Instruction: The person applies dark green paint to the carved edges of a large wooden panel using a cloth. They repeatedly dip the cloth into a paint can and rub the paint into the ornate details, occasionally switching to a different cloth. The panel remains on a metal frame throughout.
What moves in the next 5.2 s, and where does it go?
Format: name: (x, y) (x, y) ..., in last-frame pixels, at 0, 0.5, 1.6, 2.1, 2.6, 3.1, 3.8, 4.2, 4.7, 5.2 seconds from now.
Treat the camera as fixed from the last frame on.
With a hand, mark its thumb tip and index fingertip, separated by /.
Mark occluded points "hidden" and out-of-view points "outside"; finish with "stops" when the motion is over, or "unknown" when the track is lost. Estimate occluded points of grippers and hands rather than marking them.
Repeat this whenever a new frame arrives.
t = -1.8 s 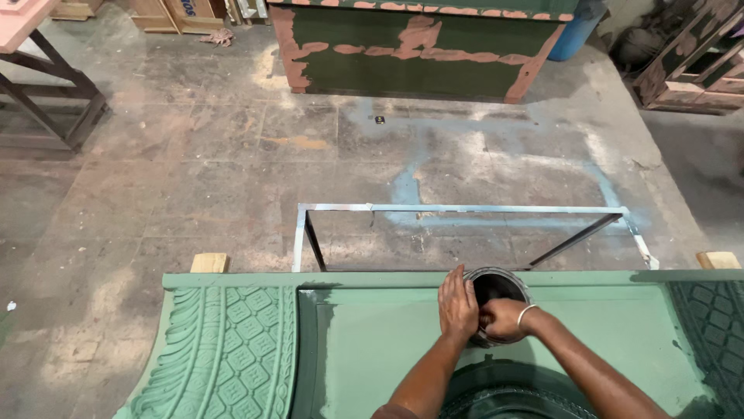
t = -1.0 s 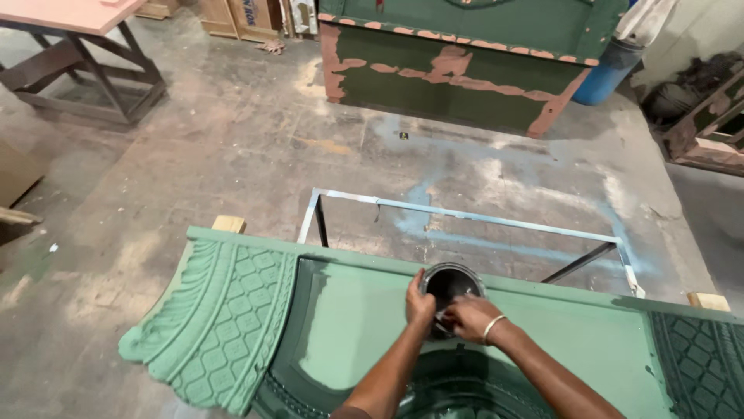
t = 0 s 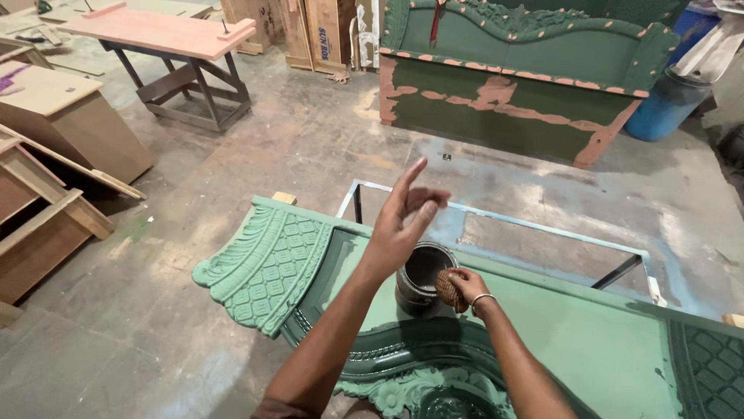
brown patterned cloth wad: (449, 290) (446, 289) (456, 294) (451, 276) (436, 278) (440, 279) (447, 280) (438, 291) (460, 305) (446, 377)
left hand: (434, 205)/(423, 158) (457, 252)/(461, 212) (430, 318)/(441, 302) (415, 302)/(421, 297) (422, 294)/(425, 287) (425, 287)/(405, 275) (415, 274)/(408, 272) (414, 284)/(406, 280) (407, 322)/(404, 318) (374, 366)/(376, 364)
right hand: (447, 272)/(445, 268) (441, 273)/(440, 268) (456, 277)/(450, 272) (444, 267)/(443, 263) (440, 282)/(439, 275) (433, 287)/(436, 278) (440, 278)/(435, 275) (441, 297)/(437, 293) (464, 303)/(462, 288) (446, 367)/(442, 352)

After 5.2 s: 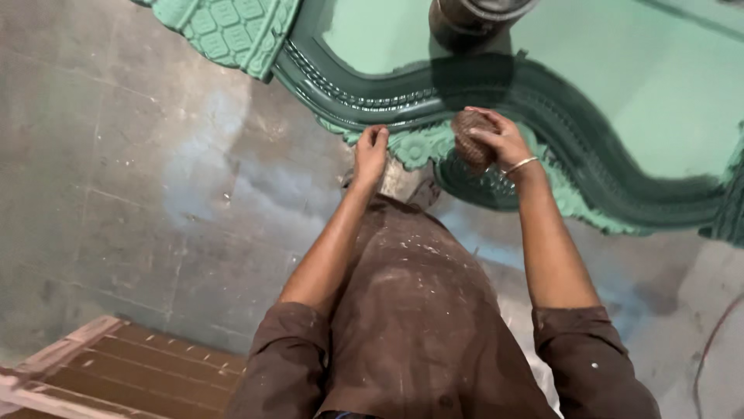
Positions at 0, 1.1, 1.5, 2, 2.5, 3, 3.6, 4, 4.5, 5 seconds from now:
brown patterned cloth wad: (471, 139) (416, 139) (424, 136) (437, 137) (405, 144) (373, 133) (358, 128) (345, 121) (348, 120) (331, 106)
left hand: (384, 128)/(386, 126) (373, 115)/(376, 83) (375, 115)/(377, 83) (375, 114)/(379, 84) (373, 115)/(378, 85) (337, 92)/(333, 67) (334, 81)/(331, 84) unknown
right hand: (473, 128)/(469, 110) (408, 147)/(408, 139) (431, 146)/(425, 131) (433, 155)/(429, 133) (410, 159)/(405, 133) (381, 142)/(373, 130) (353, 131)/(362, 124) (340, 123)/(348, 114) (340, 118)/(349, 108) (328, 106)/(338, 96)

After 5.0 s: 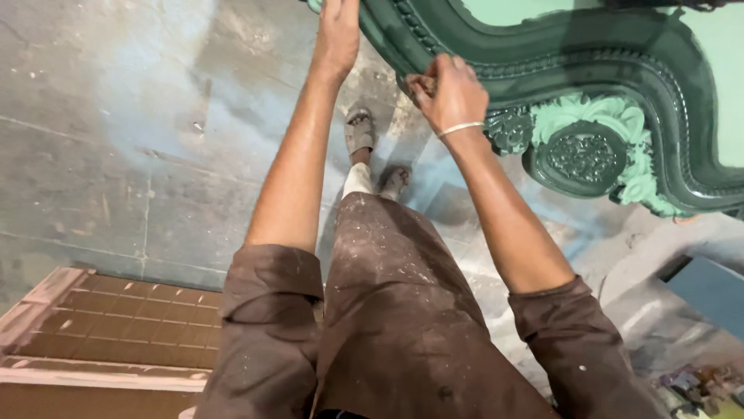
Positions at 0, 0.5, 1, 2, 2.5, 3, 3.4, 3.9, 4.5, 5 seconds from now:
brown patterned cloth wad: (421, 86) (432, 82) (456, 127) (523, 133) (555, 120) (525, 161) (544, 121) (547, 134) (542, 137) (625, 96)
left hand: outside outside (402, 92)/(398, 47) (474, 102)/(484, 70) (508, 94)/(518, 62) (513, 96)/(514, 70) (511, 95)/(520, 62) (512, 106)/(513, 62) (495, 120)/(496, 86) (511, 72)/(514, 31)
right hand: (416, 85)/(434, 74) (431, 84)/(448, 71) (460, 143)/(455, 122) (523, 145)/(526, 128) (546, 121)/(557, 106) (528, 173)/(531, 156) (538, 129)/(542, 116) (543, 128)/(555, 109) (533, 147)/(540, 127) (662, 76)/(628, 59)

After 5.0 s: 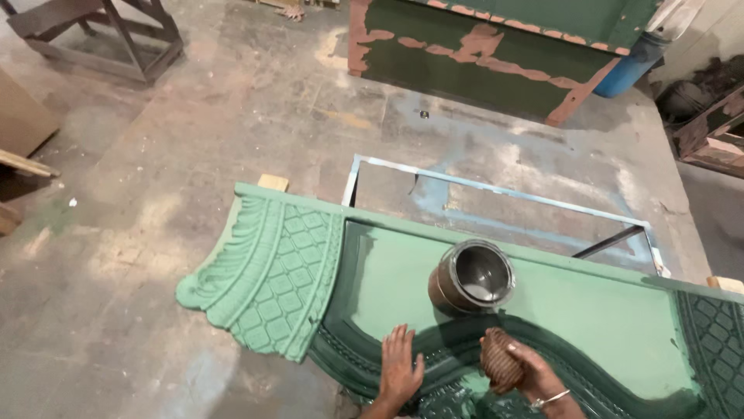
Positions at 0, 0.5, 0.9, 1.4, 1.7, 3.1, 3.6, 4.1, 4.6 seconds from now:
brown patterned cloth wad: (500, 360) (507, 279) (481, 286) (466, 296) (478, 299) (461, 374) (460, 388) (488, 379) (494, 381)
left hand: (418, 354)/(409, 328) (432, 273)/(424, 256) (427, 278)/(416, 262) (436, 314)/(430, 298) (432, 327)/(426, 311) (447, 327)/(441, 322) (446, 352)/(434, 329) (454, 347)/(442, 326) (456, 348)/(444, 327)
right hand: (511, 343)/(491, 333) (521, 267)/(499, 261) (487, 272)/(484, 269) (461, 299)/(465, 298) (489, 311)/(482, 297) (469, 393)/(463, 367) (459, 400)/(458, 377) (493, 402)/(487, 377) (495, 401)/(491, 376)

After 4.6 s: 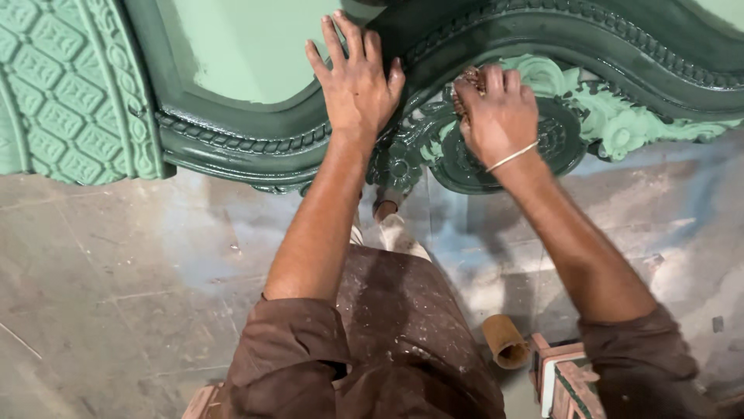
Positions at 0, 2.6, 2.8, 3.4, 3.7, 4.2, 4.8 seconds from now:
brown patterned cloth wad: (467, 91) (487, 99) (493, 98) (517, 82) (509, 74) (494, 79) (532, 96)
right hand: (473, 120)/(461, 85) (497, 119)/(490, 88) (504, 111)/(496, 87) (502, 91)/(502, 78) (500, 82)/(505, 66) (504, 79)/(512, 53) (537, 85)/(545, 54)

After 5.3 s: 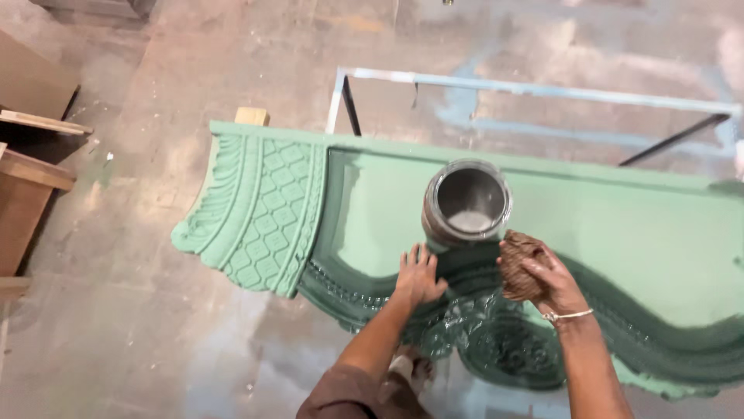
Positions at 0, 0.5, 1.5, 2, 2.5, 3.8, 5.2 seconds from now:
brown patterned cloth wad: (521, 265) (463, 208) (503, 208) (544, 228) (506, 262) (522, 281) (537, 274)
left hand: (444, 282)/(431, 252) (442, 281)/(434, 251) (451, 279)/(437, 264) (470, 284)/(449, 267) (473, 284)/(451, 263) (471, 281)/(449, 259) (472, 278)/(450, 256)
right hand: (530, 259)/(517, 236) (465, 203)/(464, 198) (506, 196)/(502, 195) (556, 220)/(525, 210) (518, 272)/(506, 258) (521, 289)/(506, 277) (543, 278)/(534, 264)

